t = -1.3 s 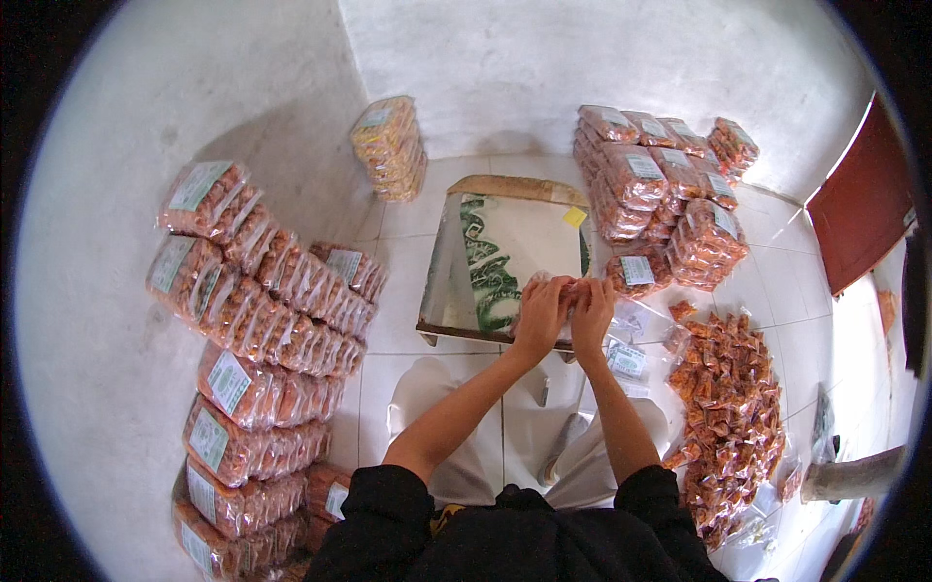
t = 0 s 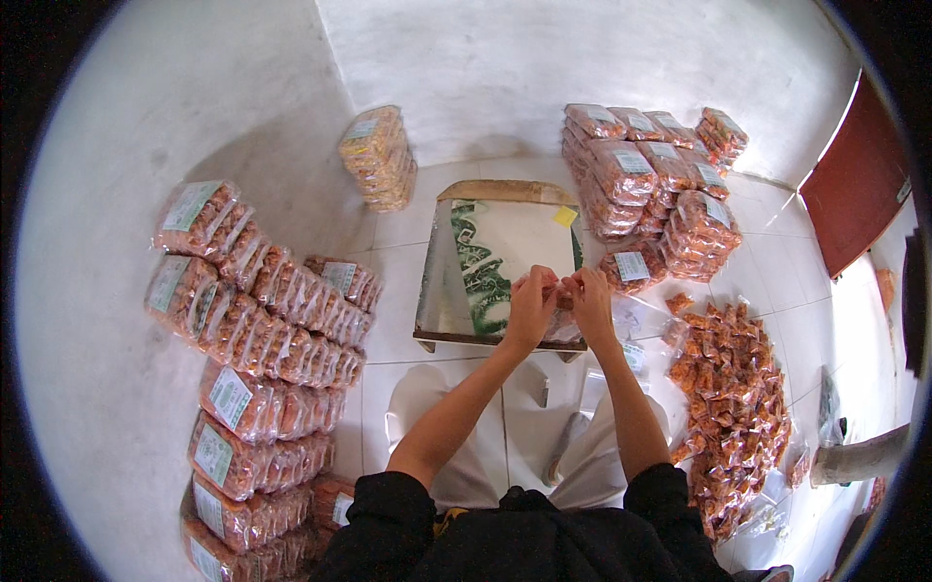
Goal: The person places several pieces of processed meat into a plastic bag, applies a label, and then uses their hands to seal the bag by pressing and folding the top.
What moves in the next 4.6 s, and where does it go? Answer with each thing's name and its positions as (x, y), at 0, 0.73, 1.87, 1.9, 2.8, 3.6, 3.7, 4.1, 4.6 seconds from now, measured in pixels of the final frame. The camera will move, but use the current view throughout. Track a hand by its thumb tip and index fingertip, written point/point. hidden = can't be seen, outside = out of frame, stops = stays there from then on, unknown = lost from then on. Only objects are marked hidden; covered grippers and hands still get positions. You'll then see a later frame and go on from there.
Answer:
clear plastic bag of reddish meat pieces: (562, 311) (564, 314) (566, 313) (566, 313) (559, 314) (552, 319) (551, 317) (545, 314) (541, 314)
left hand: (558, 291)/(553, 276) (560, 284)/(547, 274) (563, 290)/(560, 287) (563, 291)/(559, 287) (559, 286)/(552, 285) (561, 304)/(554, 298) stops
right hand: (567, 280)/(572, 283) (574, 289)/(573, 284) (574, 294)/(575, 292) (574, 294)/(575, 292) (580, 299)/(583, 288) (577, 303)/(576, 301) (575, 305)/(576, 301) (569, 317)/(571, 300) (567, 312)/(566, 294)

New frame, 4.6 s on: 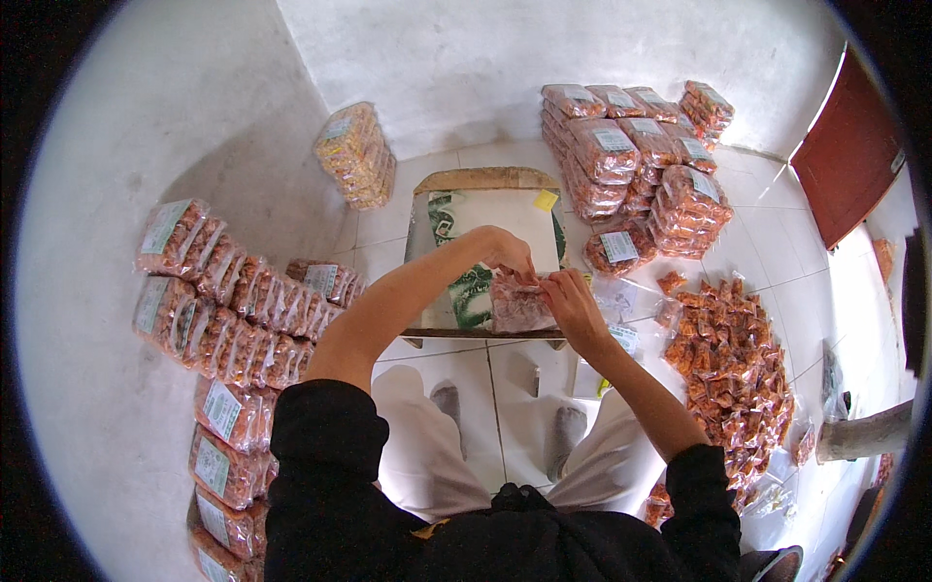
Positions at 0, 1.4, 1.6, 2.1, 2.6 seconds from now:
right hand: (548, 301)/(545, 282) (553, 295)/(546, 280) (554, 294)/(546, 280) (551, 287)/(550, 278) (553, 279)/(550, 274)

